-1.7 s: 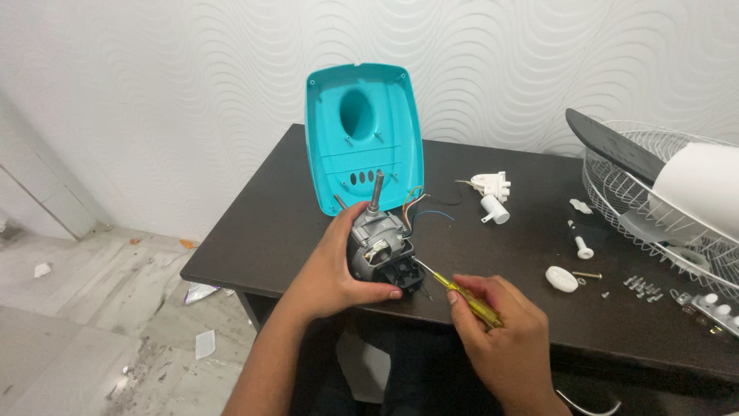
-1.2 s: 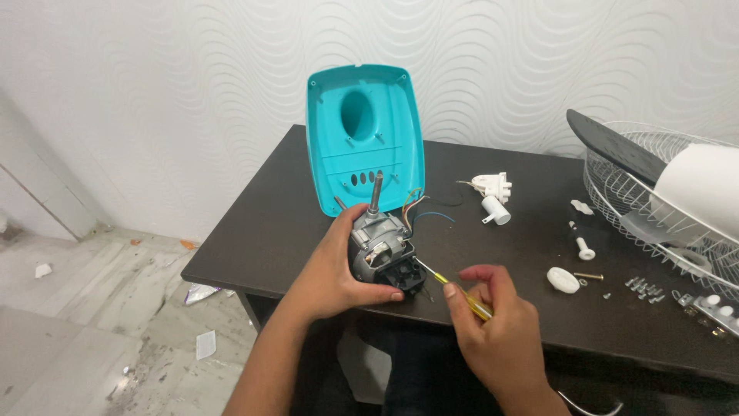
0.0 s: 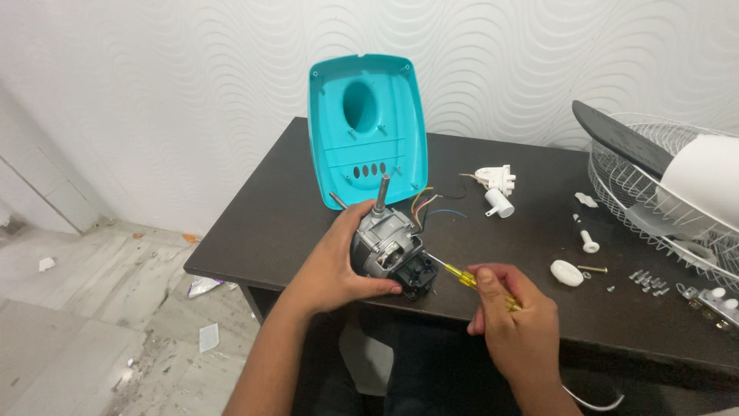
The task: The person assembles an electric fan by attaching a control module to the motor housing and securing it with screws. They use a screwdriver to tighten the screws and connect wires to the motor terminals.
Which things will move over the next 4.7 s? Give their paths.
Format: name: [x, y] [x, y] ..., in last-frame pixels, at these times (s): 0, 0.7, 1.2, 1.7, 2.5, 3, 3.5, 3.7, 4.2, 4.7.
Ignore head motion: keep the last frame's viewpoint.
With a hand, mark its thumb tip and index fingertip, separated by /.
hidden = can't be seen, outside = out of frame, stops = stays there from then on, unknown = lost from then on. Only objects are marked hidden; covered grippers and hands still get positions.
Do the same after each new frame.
right hand: [479, 277]/[478, 281] [474, 296]/[488, 282] [480, 286]/[482, 283] [482, 282]/[487, 296] [484, 295]/[495, 286] [485, 289]/[488, 284] [489, 285]/[482, 293] [478, 294]/[490, 281] [486, 286]/[479, 302] [491, 288]/[489, 290]

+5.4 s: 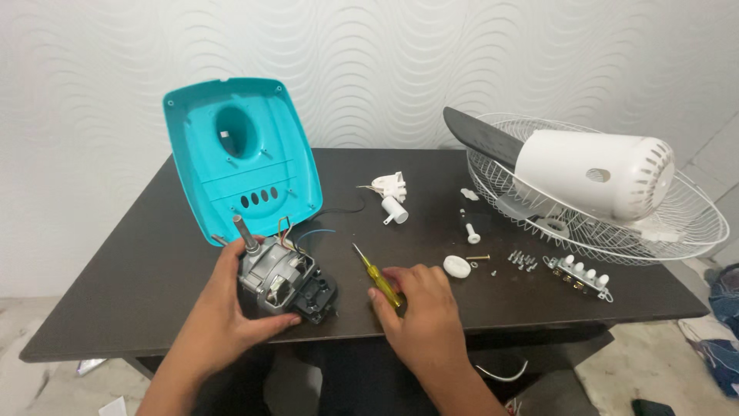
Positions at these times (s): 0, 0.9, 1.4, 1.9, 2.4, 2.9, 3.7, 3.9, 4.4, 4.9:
small silver screw: hidden hidden hidden [528, 270] [545, 264] [550, 270] hidden hidden hidden hidden
right hand: [377, 293]/[390, 276] [534, 280]/[542, 266] [532, 279]/[532, 262] [530, 277]/[532, 265] [549, 271]/[554, 267] [545, 277]/[553, 269] [307, 316]/[304, 306] [302, 309]/[303, 300] stops

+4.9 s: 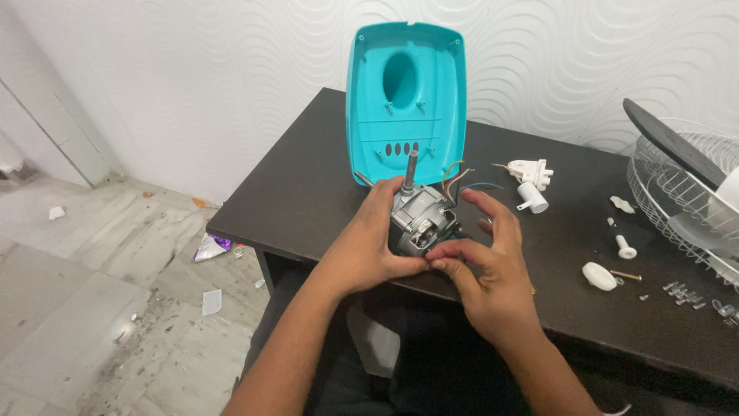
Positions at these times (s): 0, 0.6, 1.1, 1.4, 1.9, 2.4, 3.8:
right hand: [434, 264]/[435, 255] [436, 264]/[445, 247] [439, 260]/[463, 230] [440, 261]/[444, 241] [443, 259]/[452, 242] [440, 257]/[443, 236] [436, 262]/[438, 239]

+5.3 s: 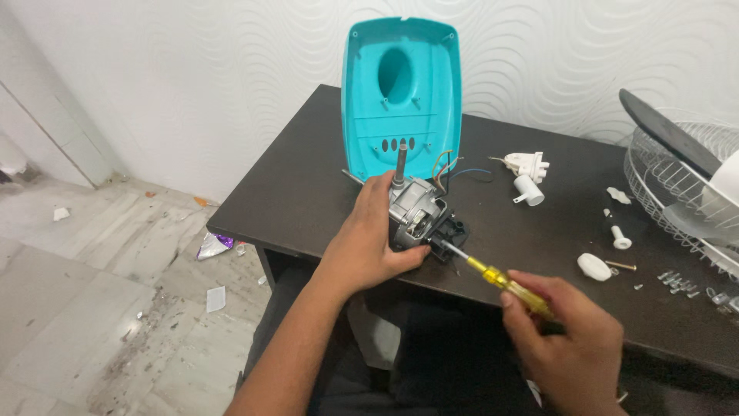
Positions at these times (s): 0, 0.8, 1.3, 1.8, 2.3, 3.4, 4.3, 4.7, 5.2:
yellow-handled screwdriver: [503, 283] [486, 274] [481, 278] [479, 273] [476, 271] [483, 271] [481, 282] stops
right hand: [510, 296]/[519, 285] [490, 282]/[500, 264] [485, 292]/[509, 277] [482, 278]/[495, 272] [485, 266]/[481, 282] [493, 269]/[489, 285] [476, 287]/[489, 273] [483, 281]/[484, 294] [482, 286]/[487, 295]

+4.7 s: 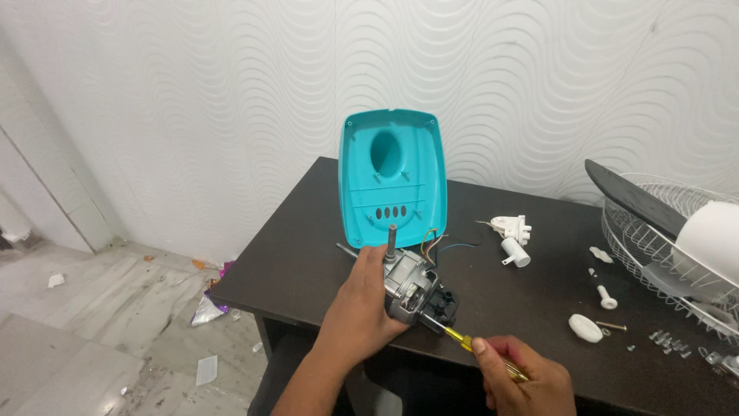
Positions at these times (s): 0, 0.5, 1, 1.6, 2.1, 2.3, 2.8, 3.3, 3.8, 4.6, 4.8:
yellow-handled screwdriver: [475, 347] [478, 352] [480, 355] [478, 351] [477, 356] [476, 351] [474, 359] [473, 355] [474, 357] [501, 337] [497, 334]
left hand: [415, 318]/[384, 242] [416, 321]/[385, 246] [417, 322]/[387, 249] [423, 332]/[386, 247] [426, 343]/[388, 240] [426, 339]/[386, 242] [428, 340]/[384, 238] [427, 342]/[385, 242] [430, 347]/[381, 233] [412, 335]/[393, 250] [412, 334]/[394, 249]
right hand: [480, 346]/[483, 359] [479, 352]/[485, 360] [476, 359]/[488, 348] [480, 360]/[495, 353] [472, 363]/[480, 352] [470, 352]/[473, 350] [468, 365]/[481, 351] [472, 344]/[473, 363] [471, 351]/[472, 364] [501, 346]/[501, 329] [494, 339]/[493, 322]

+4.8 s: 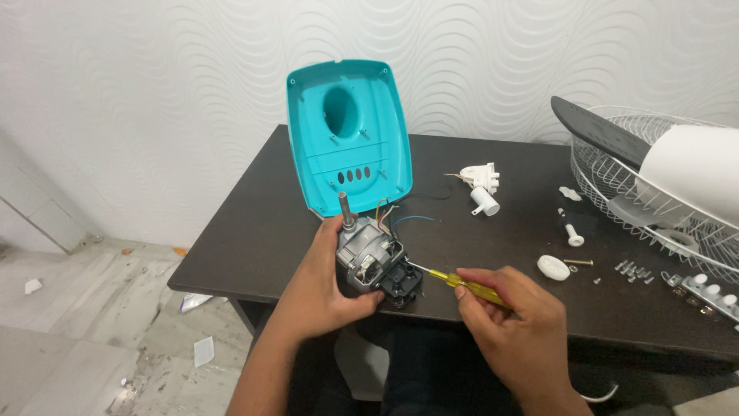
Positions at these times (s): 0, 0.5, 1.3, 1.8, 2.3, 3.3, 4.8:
yellow-handled screwdriver: [464, 284] [465, 287] [463, 286] [465, 288] [464, 286] [462, 283] [467, 302]
right hand: [461, 290]/[460, 273] [464, 294]/[464, 281] [462, 292]/[461, 275] [467, 294]/[466, 280] [464, 294]/[464, 277] [466, 279]/[478, 284] [477, 311]/[484, 308]

